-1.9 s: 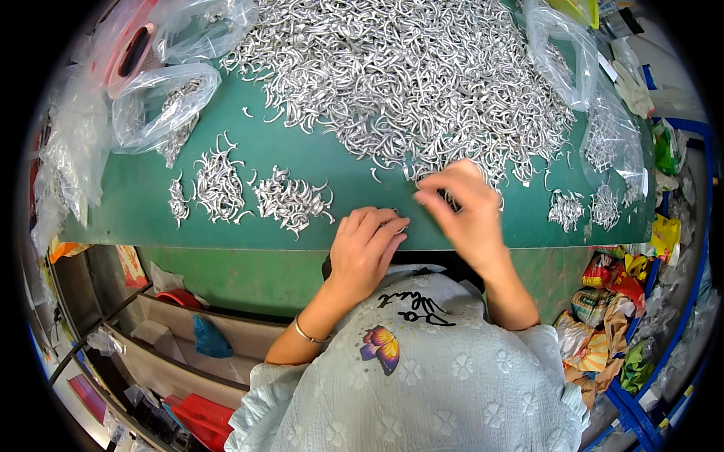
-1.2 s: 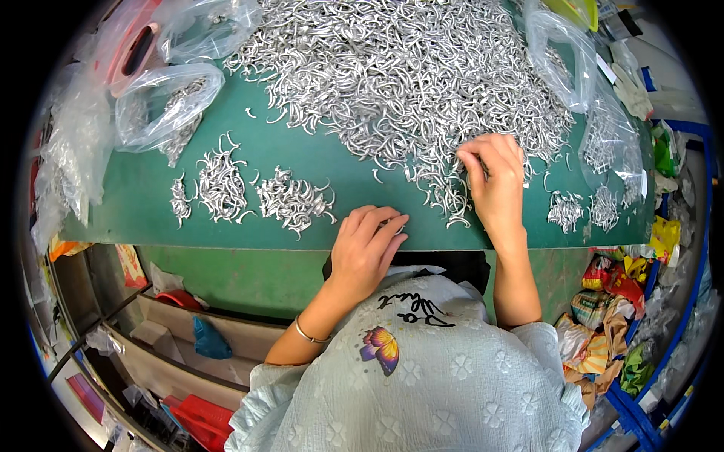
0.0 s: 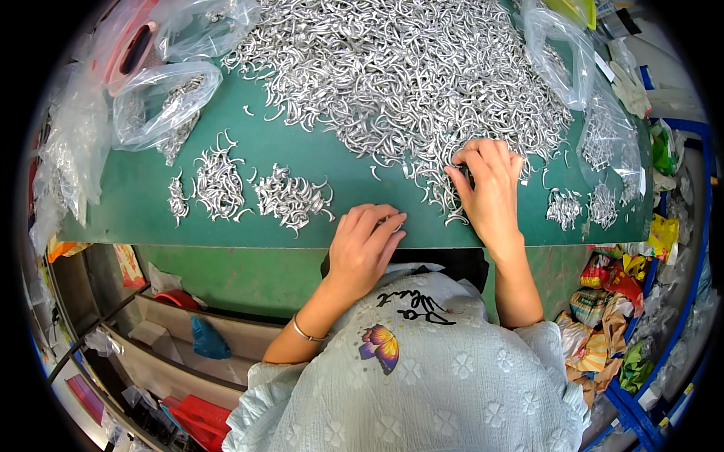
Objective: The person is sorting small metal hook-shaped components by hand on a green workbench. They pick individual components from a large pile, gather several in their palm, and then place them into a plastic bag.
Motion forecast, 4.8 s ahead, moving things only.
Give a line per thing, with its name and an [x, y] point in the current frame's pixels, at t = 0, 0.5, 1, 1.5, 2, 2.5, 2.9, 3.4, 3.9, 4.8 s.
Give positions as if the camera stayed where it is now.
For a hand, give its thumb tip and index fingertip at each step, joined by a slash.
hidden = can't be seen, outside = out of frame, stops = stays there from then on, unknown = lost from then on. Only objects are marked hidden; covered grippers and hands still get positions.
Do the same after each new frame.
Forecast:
small bunch of silver hooks: hidden hidden [394, 225] [390, 220] [390, 220] [390, 220] [387, 214] [349, 201] [334, 207] [334, 207]
right hand: [454, 171]/[459, 162] [453, 170]/[456, 162] [453, 164]/[456, 159] [463, 175]/[466, 171] [421, 210]/[417, 201] [417, 217]/[411, 209] [440, 204]/[440, 190] [417, 191]/[415, 173] [406, 208]/[408, 199] [388, 168]/[380, 144]

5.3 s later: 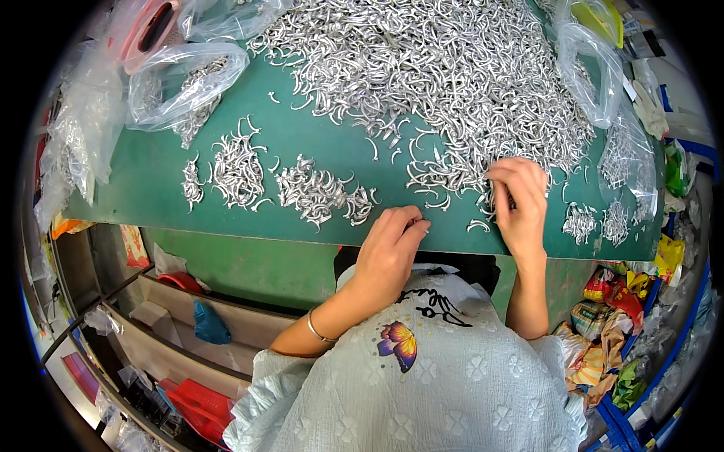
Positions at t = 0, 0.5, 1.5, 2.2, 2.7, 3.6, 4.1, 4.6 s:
few curved silver hooks: hidden hidden [426, 233] [426, 236] [434, 220] hidden hidden [424, 229]
left hand: [415, 238]/[426, 221] [401, 245]/[422, 222] [413, 241]/[426, 225] [422, 241]/[428, 230] [432, 240]/[440, 229] [426, 236]/[435, 229] [425, 237]/[434, 229] [431, 238]/[433, 210]
right hand: [492, 183]/[489, 176] [463, 191]/[462, 183] [476, 205]/[483, 198] [479, 196]/[482, 189] [471, 205]/[477, 191] [468, 166]/[472, 163] [474, 173]/[477, 170] [444, 209]/[445, 204]

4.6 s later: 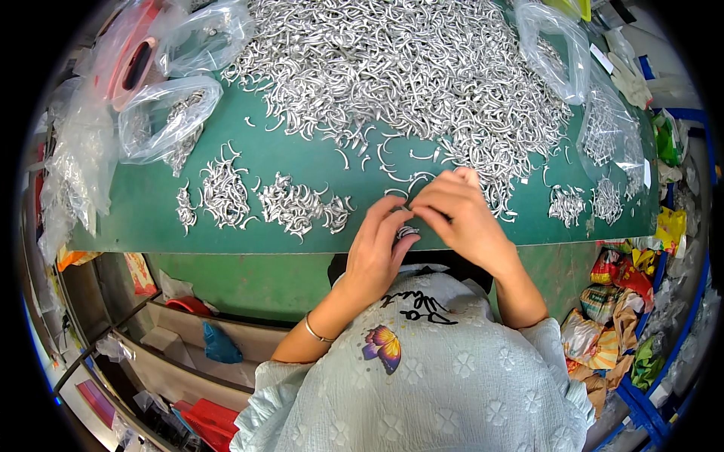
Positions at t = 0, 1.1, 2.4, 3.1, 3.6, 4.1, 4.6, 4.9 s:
left hand: [414, 238]/[411, 211] [406, 240]/[413, 226] [407, 236]/[408, 221] [406, 234]/[402, 202] [406, 236]/[407, 221] [415, 240]/[418, 223] [403, 238]/[411, 222] [400, 229]/[408, 220]
right hand: [421, 208]/[422, 204] [389, 174]/[393, 170] [390, 174]/[395, 171] [413, 219]/[416, 215] [422, 207]/[425, 202] [361, 192]/[360, 185] [409, 202]/[402, 196] [414, 198]/[405, 191]

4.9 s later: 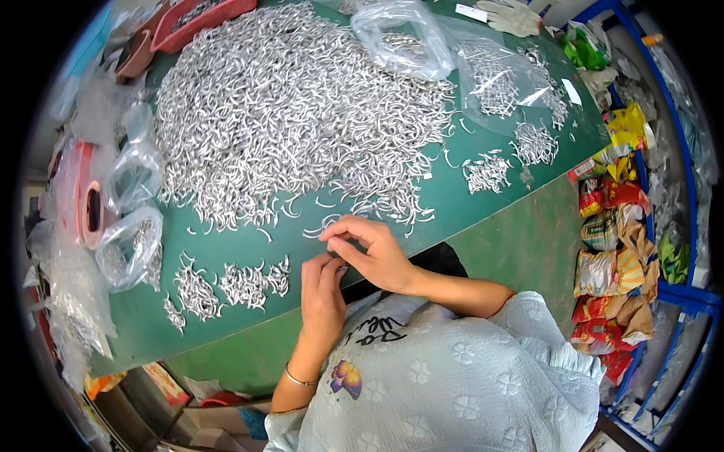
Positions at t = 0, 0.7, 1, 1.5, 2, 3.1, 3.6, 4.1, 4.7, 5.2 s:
heap of small silver hooks: [246, 285] [246, 285] [246, 285] [246, 285] [246, 285] [246, 285] [244, 285] [244, 289] [256, 292] [270, 295]
few curved silver hooks: hidden [323, 282] [361, 300] [362, 296] [397, 214] hidden hidden hidden hidden hidden
left hand: [340, 271]/[341, 260] [313, 272]/[320, 266] [347, 289]/[358, 285] [355, 279]/[371, 275] [441, 235]/[454, 210] [343, 289]/[356, 278] [304, 294]/[330, 283] [294, 282]/[344, 275] [292, 277]/[333, 273] [271, 281]/[321, 273]
right hand: [331, 243]/[323, 240] [333, 246]/[321, 239] [345, 273]/[329, 263] [377, 315]/[365, 313] [427, 203]/[394, 200] [392, 229]/[385, 221] [282, 297]/[257, 262] [264, 296]/[232, 277] [286, 306]/[250, 296] [296, 308]/[269, 302]

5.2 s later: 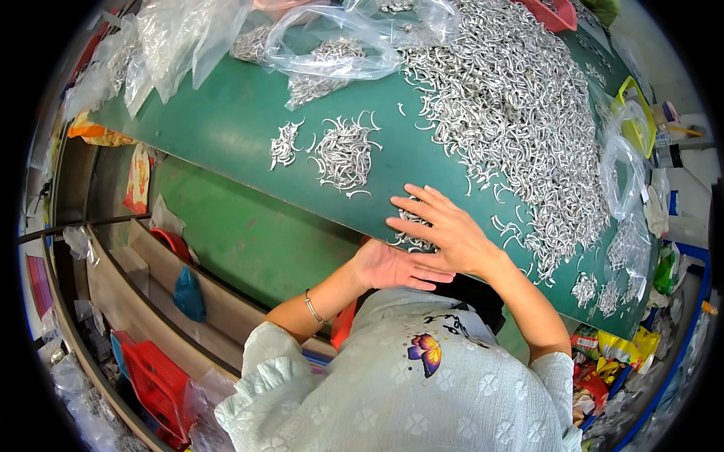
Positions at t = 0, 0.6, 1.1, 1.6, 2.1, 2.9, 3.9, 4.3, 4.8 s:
heap of small silver hooks: [415, 227] [408, 241] [389, 248] hidden hidden [328, 104] [314, 90] stops
left hand: [398, 212]/[449, 248] [394, 219]/[429, 230] [399, 234]/[417, 247] [434, 286]/[453, 298] [439, 274]/[449, 283] [317, 78]/[337, 65] [295, 78]/[309, 61] stops
right hand: [411, 254]/[397, 229] [404, 275]/[390, 255] [403, 288]/[384, 279] [413, 326]/[401, 319] [431, 320]/[421, 312] [460, 239]/[471, 216] [356, 61]/[344, 55] [352, 59]/[348, 58] [362, 51]/[357, 52]

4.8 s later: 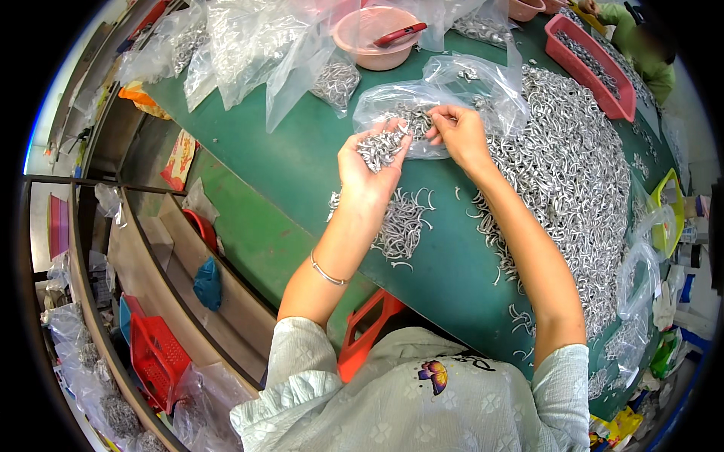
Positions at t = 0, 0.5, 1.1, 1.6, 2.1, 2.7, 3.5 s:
right hand: [430, 115]/[425, 114] [428, 129]/[429, 129] [433, 127]/[428, 124] [445, 128]/[440, 124] [441, 132]/[437, 125] [425, 149]/[427, 139] [428, 127]/[428, 128]

